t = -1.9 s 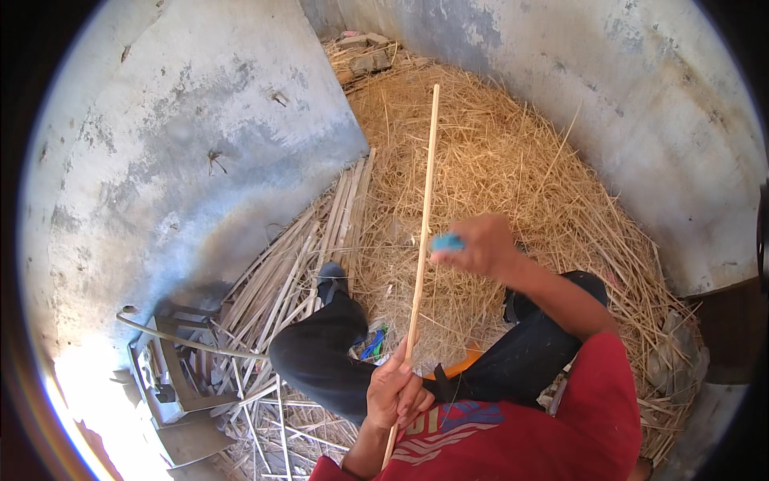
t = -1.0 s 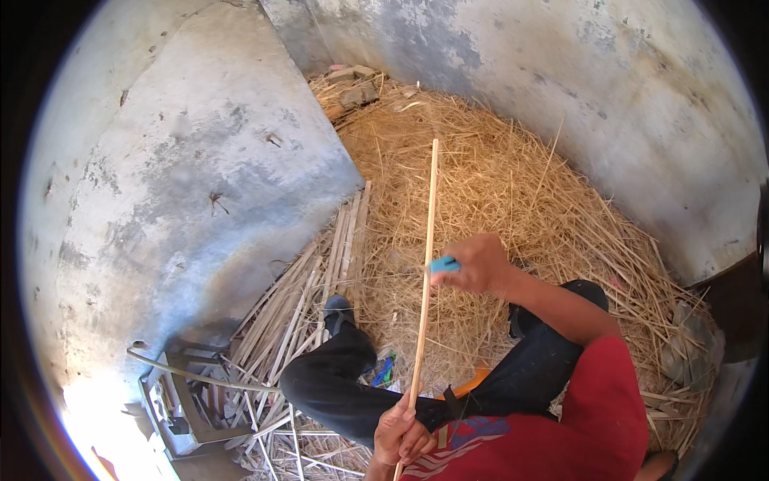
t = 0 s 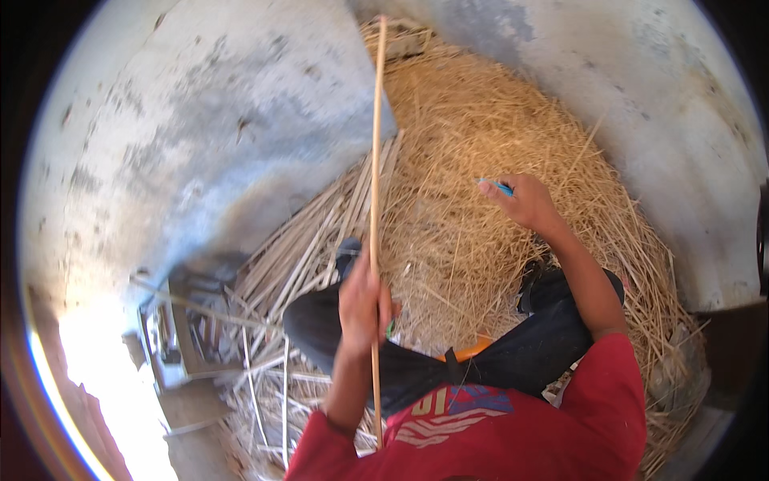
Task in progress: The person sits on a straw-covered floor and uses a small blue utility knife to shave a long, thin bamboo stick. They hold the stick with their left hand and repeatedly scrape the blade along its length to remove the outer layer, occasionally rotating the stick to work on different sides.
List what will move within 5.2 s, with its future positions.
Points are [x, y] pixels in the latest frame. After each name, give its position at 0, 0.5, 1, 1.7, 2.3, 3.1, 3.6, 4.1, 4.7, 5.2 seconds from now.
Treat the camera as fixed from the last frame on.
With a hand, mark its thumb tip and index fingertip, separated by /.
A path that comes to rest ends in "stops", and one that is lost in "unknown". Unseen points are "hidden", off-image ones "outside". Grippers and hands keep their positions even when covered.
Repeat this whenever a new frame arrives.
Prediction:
long thin bamboo stick: [375, 231] [357, 144] [368, 158] [385, 245] [472, 212] [427, 224] [432, 236] [432, 230] [430, 234] [425, 231]
small blue utility knife: [503, 188] [489, 208] [504, 183] [506, 172] [524, 160] [443, 258] [454, 218] [438, 266] [437, 259] [447, 222]
left hand: [366, 271]/[373, 242] [327, 56]/[343, 51] [329, 174]/[345, 161] [412, 225]/[417, 208] [455, 317]/[445, 298] [424, 279]/[436, 286] [428, 301]/[436, 299] [425, 304]/[430, 299] [420, 303]/[423, 299] [418, 288]/[430, 292]
right hand: [484, 184]/[513, 202] [466, 214]/[490, 224] [480, 185]/[475, 191] [478, 162]/[490, 186] [501, 149]/[505, 172] [430, 275]/[466, 252] [437, 245]/[472, 229] [433, 265]/[463, 244] [433, 260]/[467, 241] [430, 247]/[465, 235]

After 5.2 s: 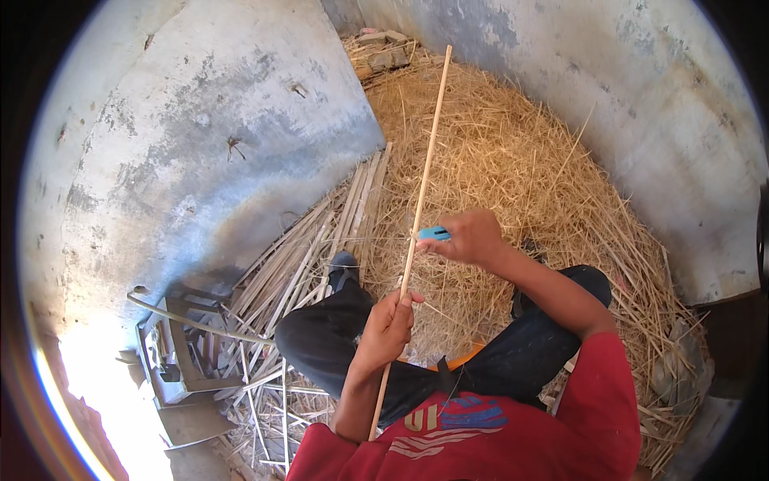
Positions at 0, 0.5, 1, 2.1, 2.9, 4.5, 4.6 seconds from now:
long thin bamboo stick: [413, 243] [432, 247] [421, 228] [427, 223] [422, 249] [446, 292] [455, 287]
small blue utility knife: [435, 233] [463, 183] [430, 242] [458, 209] [441, 227] [604, 161] [603, 157]
left hand: [408, 299]/[420, 302] [416, 309]/[425, 311] [415, 271]/[418, 271] [412, 337]/[422, 332] [414, 326]/[420, 320] [420, 396]/[429, 398] [421, 379]/[431, 383]
right hand: [419, 258]/[454, 245] [437, 213]/[474, 211] [426, 233]/[459, 227] [446, 212]/[473, 217] [424, 255]/[454, 238] [611, 155]/[611, 179] [607, 153]/[611, 175]

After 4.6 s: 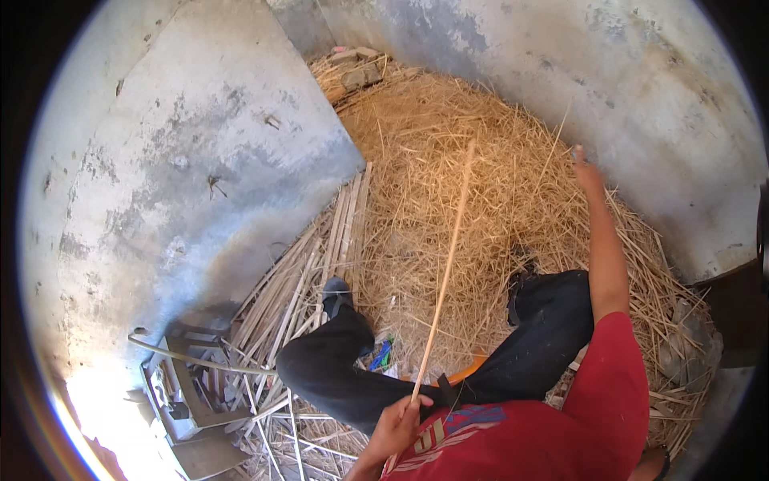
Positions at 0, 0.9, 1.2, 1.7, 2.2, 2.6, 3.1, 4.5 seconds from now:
long thin bamboo stick: [439, 310] [405, 264] [405, 269] [391, 275] [391, 280] [410, 283] [444, 293] [394, 276]
small blue utility knife: [574, 154] [424, 298] [420, 292] [412, 279] [414, 269] [430, 233] [468, 183] [416, 280]
left hand: [418, 403]/[429, 405] [394, 346]/[409, 365] [397, 351]/[412, 368] [394, 356]/[411, 371] [398, 364]/[413, 376] [410, 379]/[422, 392] [428, 411]/[431, 419] [384, 350]/[393, 373]
right hand: [577, 149]/[585, 170] [414, 326]/[443, 292] [412, 314]/[444, 283] [404, 301]/[434, 274] [403, 287]/[436, 260] [416, 254]/[448, 239] [445, 196]/[469, 193] [403, 313]/[436, 284]

